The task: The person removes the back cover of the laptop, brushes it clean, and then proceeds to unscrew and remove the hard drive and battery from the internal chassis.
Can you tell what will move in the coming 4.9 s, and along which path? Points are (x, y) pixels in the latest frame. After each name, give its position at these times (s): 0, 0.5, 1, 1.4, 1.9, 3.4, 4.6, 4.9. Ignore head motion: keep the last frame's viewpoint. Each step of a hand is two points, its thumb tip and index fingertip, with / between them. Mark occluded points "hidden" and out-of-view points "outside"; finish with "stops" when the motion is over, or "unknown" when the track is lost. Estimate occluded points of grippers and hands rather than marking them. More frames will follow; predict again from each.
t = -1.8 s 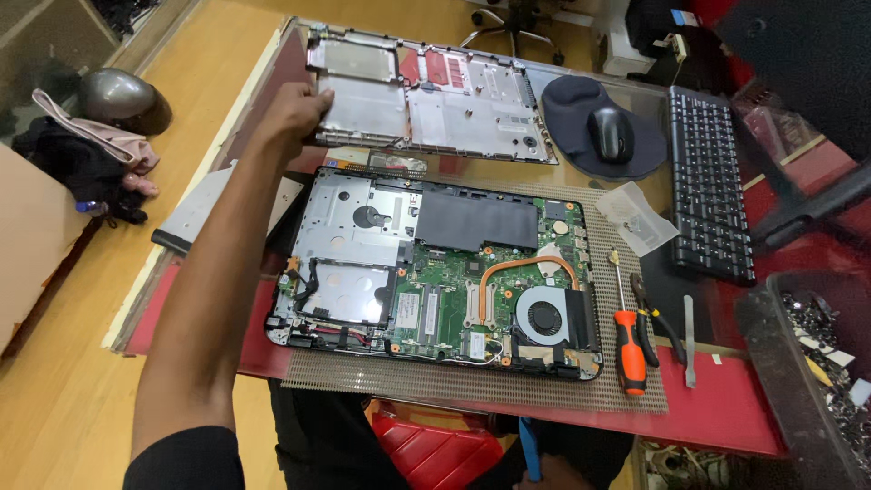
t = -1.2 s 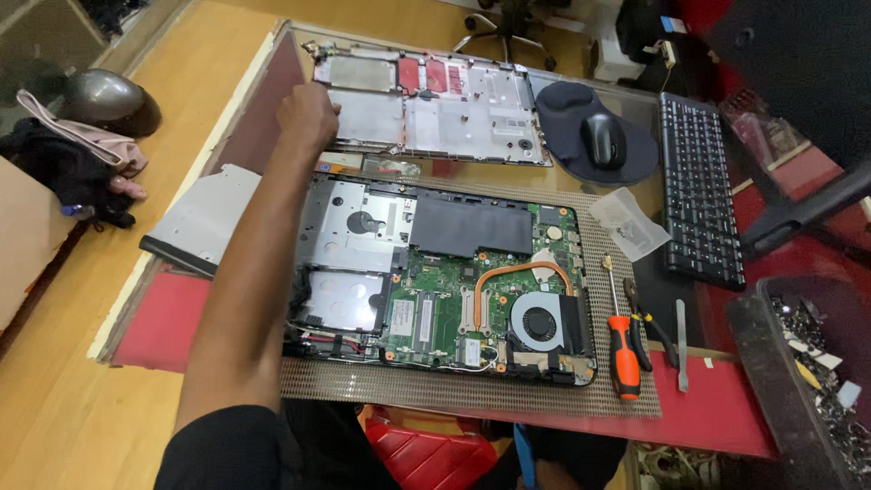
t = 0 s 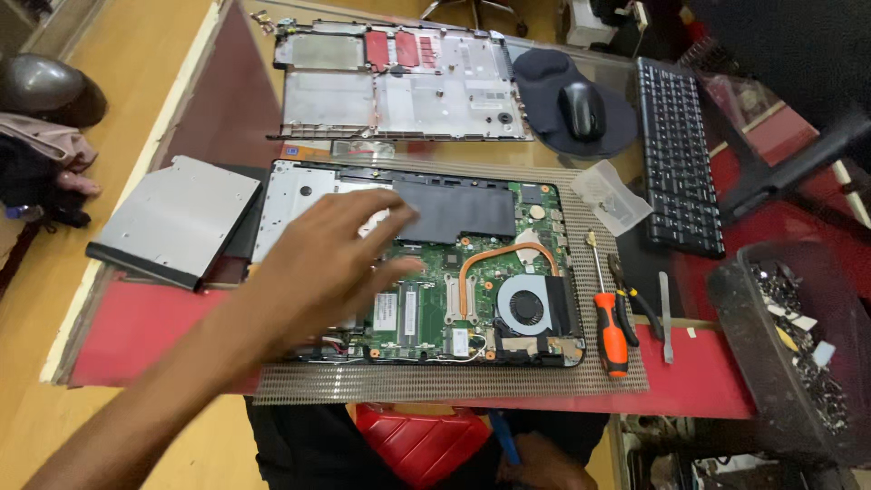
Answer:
blue-handled paintbrush: (505, 441) (546, 444) (612, 449) (702, 455) (659, 304) (607, 347) stops
orange and black screwdriver: (608, 316) (608, 316) (608, 316) (608, 316) (608, 316) hidden (212, 225) (209, 228)
left hand: (424, 283)/(417, 224) (535, 484)/outside (365, 463)/outside (223, 296)/(235, 297) (259, 295)/(254, 272) (226, 313)/(249, 282) (218, 310)/(249, 290) (221, 308)/(250, 293)

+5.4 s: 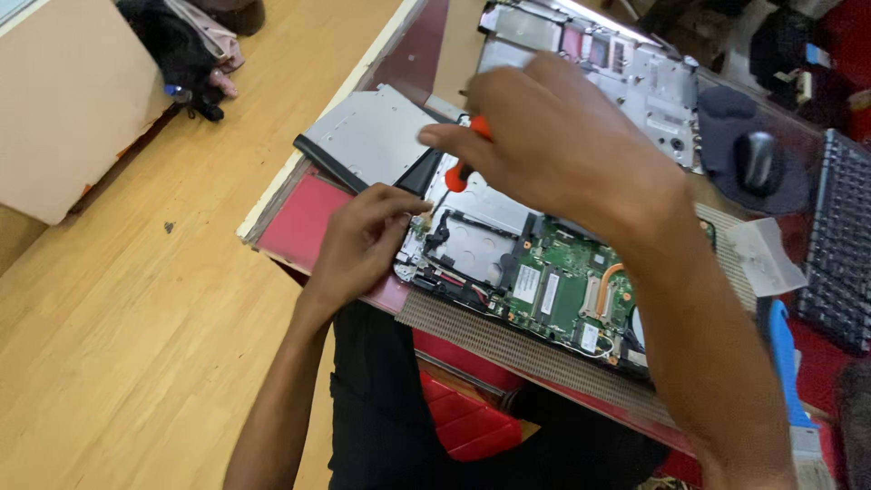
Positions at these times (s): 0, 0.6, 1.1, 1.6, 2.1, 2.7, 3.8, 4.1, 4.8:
orange and black screwdriver: (461, 169) (430, 152) (444, 154) (430, 162) (569, 164) outside (651, 417) (584, 410) (594, 314)
black plastic hard drive bracket: (474, 249) (474, 249) (474, 249) (474, 249) (474, 249) (474, 249) (474, 249) (474, 249) (503, 230)
small green circuit board with ribbon cable: (422, 223) (422, 223) (422, 223) (422, 223) (422, 223) (422, 223) (422, 223) (416, 224) (405, 234)
left hand: (407, 220)/(433, 210) (453, 209)/(425, 212) (460, 210)/(437, 219) (461, 216)/(446, 220) (445, 244)/(451, 229) (705, 218)/(712, 227) (403, 240)/(418, 226) (415, 237)/(426, 218) (411, 234)/(417, 214)
right hand: (435, 142)/(502, 155) (446, 182)/(426, 107) (529, 109)/(482, 104) (541, 176)/(519, 139) (561, 175)/(580, 149) outside (610, 369)/(597, 320) (526, 300)/(497, 263) (563, 268)/(547, 243)

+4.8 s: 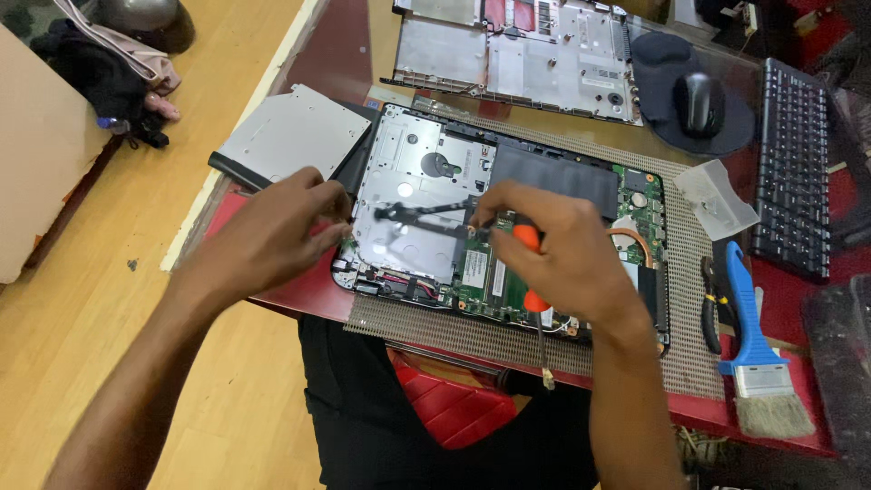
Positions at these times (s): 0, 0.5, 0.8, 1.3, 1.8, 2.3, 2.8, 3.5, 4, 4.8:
orange and black screwdriver: (535, 289) (631, 340) (650, 406) (652, 417) (655, 407) (653, 405) (654, 428) (665, 378) (647, 317) (531, 392)
black plastic hard drive bracket: (429, 218) (499, 256) (373, 52) (368, 53) stops
silver optical drive: (291, 139) (291, 139) (291, 139) (291, 139) (291, 139) (312, 122) (326, 121) (305, 128) stops
small green circuit board with ribbon cable: (344, 237) (337, 223) (337, 223) (337, 223) (337, 223) (337, 223) (337, 223) (337, 232) (318, 236) (322, 244)
left hand: (343, 237)/(348, 214) (450, 289)/(498, 229) (352, 98)/(341, 78) (367, 43)/(337, 58) (335, 187)/(312, 109) (346, 174)/(313, 101) (323, 129)/(315, 101) (351, 249)/(351, 241) (372, 273)/(385, 272) (439, 314)/(444, 305)
right hand: (497, 247)/(475, 224) (578, 299)/(561, 247) (608, 361)/(581, 334) (621, 374)/(593, 353) (618, 400)/(594, 379) (614, 400)/(588, 380) (611, 407)/(617, 420) (677, 363)/(693, 346) (679, 292)/(717, 287) (493, 350)/(481, 312)

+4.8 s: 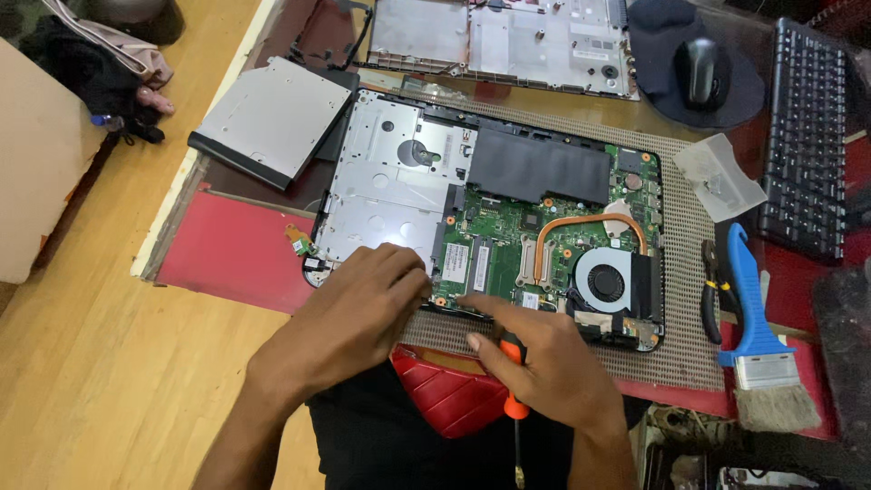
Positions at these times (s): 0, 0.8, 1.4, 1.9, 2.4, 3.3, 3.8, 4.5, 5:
orange and black screwdriver: (514, 392) (500, 393) (484, 394) (488, 391) (476, 396) (467, 395) (467, 387) (491, 416) (517, 388)
small green circuit board with ribbon cable: (298, 241) hidden hidden (361, 335) (378, 330) (410, 320) (413, 313) (498, 361) (479, 302)
left hand: (417, 312)/(422, 303) (311, 292)/(336, 245) (322, 282)/(351, 263) (356, 369)/(359, 345) (418, 322)/(424, 305) (419, 322)/(430, 306) (419, 319)/(427, 305) (510, 372)/(537, 368) (478, 306)/(490, 293)
right hand: (473, 348)/(463, 308) (458, 351)/(446, 303) (440, 348)/(429, 288) (449, 340)/(442, 297) (448, 344)/(441, 309) (447, 343)/(441, 309) (445, 335)/(439, 311) (463, 374)/(426, 343) (495, 350)/(512, 278)

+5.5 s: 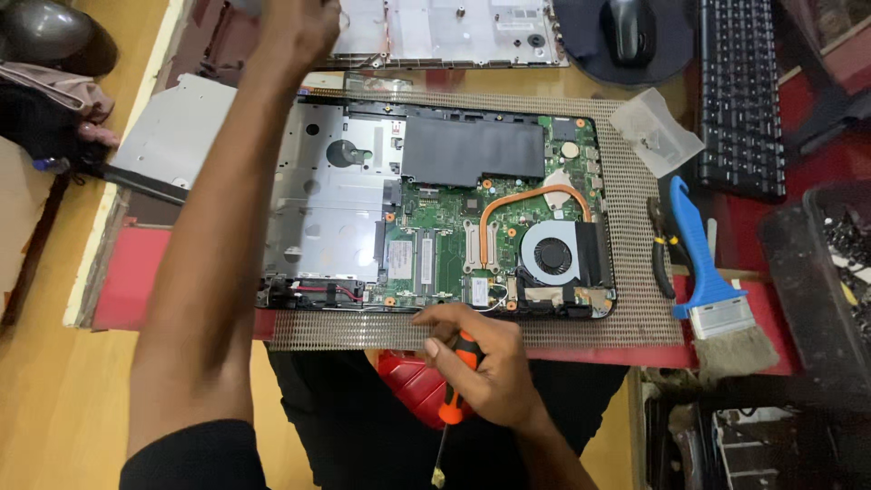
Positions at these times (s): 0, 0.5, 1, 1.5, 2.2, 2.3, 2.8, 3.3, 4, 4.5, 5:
orange and black screwdriver: (456, 392) (447, 376) (297, 202) (245, 203) (238, 205) (238, 208) (214, 235) (223, 263) (234, 218) (174, 217) (244, 148)
small green circuit board with ribbon cable: (359, 160) (307, 43) stops
left hand: outside/(339, 4) (321, 63)/(250, 100) (284, 275)/(296, 266) (278, 282)/(294, 277) (269, 281)/(282, 277) (271, 282)/(285, 277) (269, 288)/(288, 278) (234, 280)/(256, 283) (286, 287)/(266, 293) (246, 276)/(264, 279) (221, 247)/(264, 244)
right hand: (430, 351)/(416, 331) (439, 346)/(443, 326) (270, 216)/(291, 166) (230, 216)/(216, 179) (228, 224)/(204, 185) (231, 227)/(203, 188) (224, 237)/(184, 244) (221, 255)/(154, 238) (105, 282)/(113, 279) (153, 202)/(155, 199) (218, 90)/(277, 98)

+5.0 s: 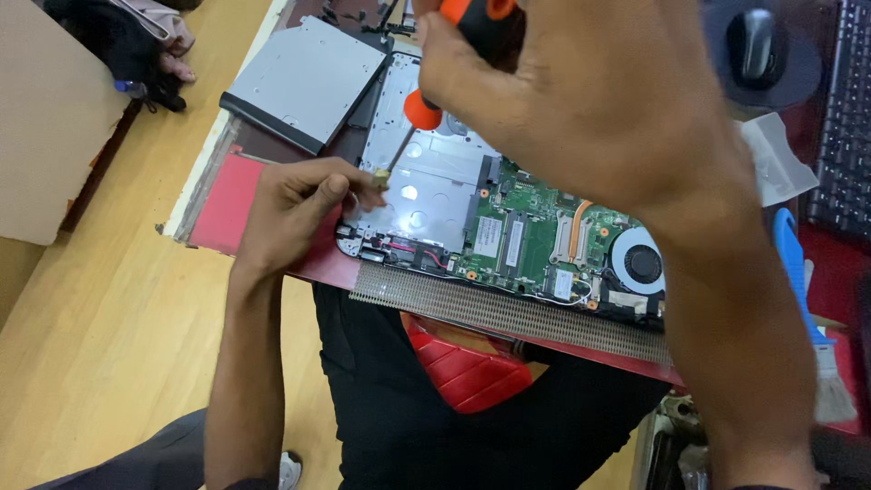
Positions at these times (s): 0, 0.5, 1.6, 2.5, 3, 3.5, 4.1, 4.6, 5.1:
orange and black screwdriver: (438, 84) (364, 145) (356, 154) (354, 195) hidden hidden (332, 170) (340, 135) (321, 146)
left hand: (351, 185)/(379, 192) (368, 225)/(370, 246) (367, 227)/(369, 247) (350, 222)/(367, 227) (351, 226)/(343, 194) (340, 222)/(331, 175) (374, 241)/(360, 226) (370, 230)/(350, 240) (332, 216)/(356, 226)
right hand: (430, 21)/(496, 39) (339, 119)/(345, 119) (329, 140)/(351, 135) (351, 158)/(411, 195) (370, 187)/(323, 214) (310, 249)/(268, 157) (289, 181)/(351, 159) (309, 150)/(271, 86) (285, 100)/(305, 91)

